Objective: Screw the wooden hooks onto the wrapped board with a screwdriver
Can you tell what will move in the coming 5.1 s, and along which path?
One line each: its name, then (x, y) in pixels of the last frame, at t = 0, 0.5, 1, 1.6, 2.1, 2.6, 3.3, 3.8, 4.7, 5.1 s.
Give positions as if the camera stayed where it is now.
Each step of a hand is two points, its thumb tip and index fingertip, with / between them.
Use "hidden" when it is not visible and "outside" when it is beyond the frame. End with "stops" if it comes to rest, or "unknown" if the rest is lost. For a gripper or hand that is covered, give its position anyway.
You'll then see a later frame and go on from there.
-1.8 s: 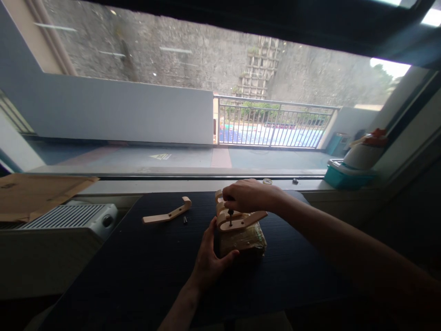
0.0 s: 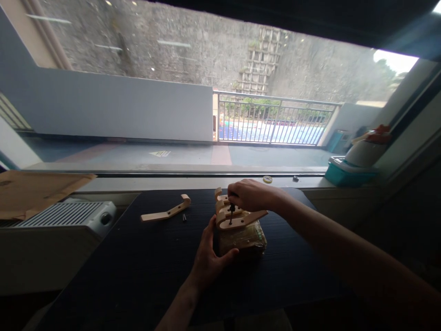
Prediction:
tape-wrapped board with wooden hooks: (240, 229) (239, 229) (240, 229) (239, 229) (240, 228) (239, 228) (239, 229) (231, 232) (253, 244) (235, 238)
black-handled screwdriver: (232, 207) (231, 208) (234, 208) (232, 208) (232, 207) (230, 209) (260, 229) (262, 220) (277, 267) (288, 267)
left hand: (233, 249)/(214, 216) (234, 249)/(214, 216) (233, 248)/(214, 216) (233, 249)/(214, 216) (233, 249)/(214, 217) (234, 248)/(214, 215) (221, 181)/(222, 180) (219, 215)/(217, 213) (238, 240)/(234, 204) (248, 232)/(240, 199)
right hand: (230, 199)/(232, 202) (229, 200)/(228, 204) (231, 201)/(232, 201) (227, 198)/(232, 202) (229, 200)/(228, 203) (223, 202)/(228, 205) (265, 217)/(262, 222) (265, 216)/(262, 217) (282, 272)/(281, 269) (293, 280)/(282, 264)

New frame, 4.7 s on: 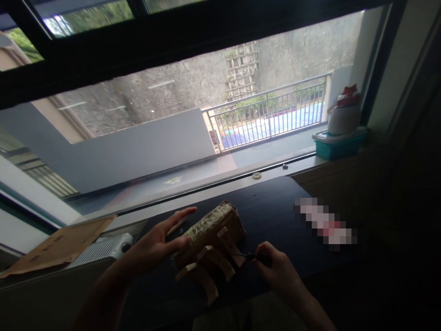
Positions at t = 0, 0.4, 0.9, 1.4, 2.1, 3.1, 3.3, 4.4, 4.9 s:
tape-wrapped board with wooden hooks: (209, 240) (207, 238) (204, 237) (203, 238) (205, 238) (203, 238) (203, 237) (200, 237) (198, 236)
black-handled screwdriver: (252, 257) (253, 253) (239, 245) (237, 243) (238, 242) (238, 240) (237, 236) (233, 234) (232, 235)
left hand: (187, 239)/(193, 210) (214, 231)/(215, 204) (210, 228)/(214, 205) (211, 229)/(217, 205) (211, 229)/(215, 205) (209, 229)/(212, 207) (207, 230)/(209, 210) (205, 226)/(207, 207) (205, 226)/(209, 208)
right hand: (256, 260)/(256, 257) (257, 264)/(249, 252) (243, 254)/(235, 244) (250, 249)/(235, 244) (249, 248)/(235, 245) (240, 244)/(235, 235) (244, 241)/(237, 233) (243, 238)/(233, 235) (245, 237)/(233, 238)

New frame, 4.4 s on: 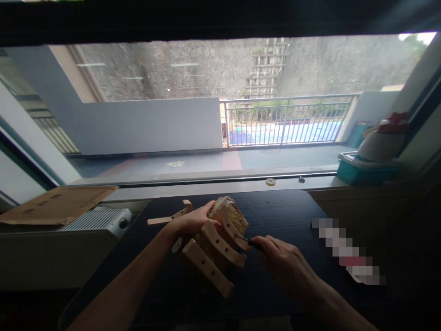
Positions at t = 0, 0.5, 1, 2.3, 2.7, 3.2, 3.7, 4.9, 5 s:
tape-wrapped board with wooden hooks: (214, 235) (213, 234) (213, 235) (212, 281) (212, 281) stops
black-handled screwdriver: (252, 243) (251, 243) (253, 244) (258, 307) (254, 325) (252, 315) (257, 320) (254, 317) (252, 314)
left hand: (223, 226)/(223, 204) (224, 227)/(226, 206) (223, 227)/(225, 206) (222, 281)/(229, 223) (224, 271)/(227, 232) unknown
right hand: (263, 250)/(252, 243) (266, 249)/(252, 247) (262, 249)/(253, 243) (269, 319)/(260, 301) outside/(253, 322) (261, 330)/(248, 308) (260, 330)/(249, 306) (256, 328)/(246, 302) (260, 330)/(246, 303)

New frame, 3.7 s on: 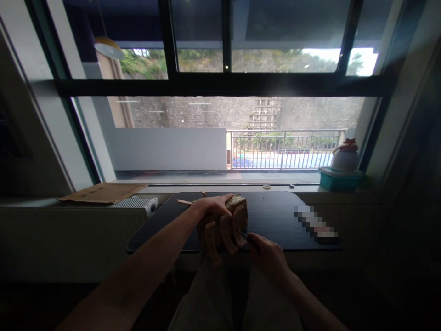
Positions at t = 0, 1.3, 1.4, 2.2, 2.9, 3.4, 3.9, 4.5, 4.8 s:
right hand: (252, 244)/(246, 236) (250, 244)/(244, 235) (252, 246)/(244, 234) (257, 243)/(249, 240) (252, 243)/(243, 240) (251, 241)/(246, 231) (251, 239)/(248, 237) (251, 242)/(246, 238) (248, 233)/(246, 229)

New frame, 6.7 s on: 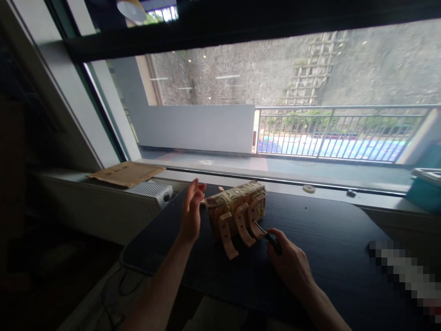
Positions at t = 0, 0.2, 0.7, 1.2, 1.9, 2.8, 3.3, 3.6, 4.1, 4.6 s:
left hand: (202, 191)/(200, 177) (226, 228)/(204, 200) (235, 215)/(221, 200) unknown

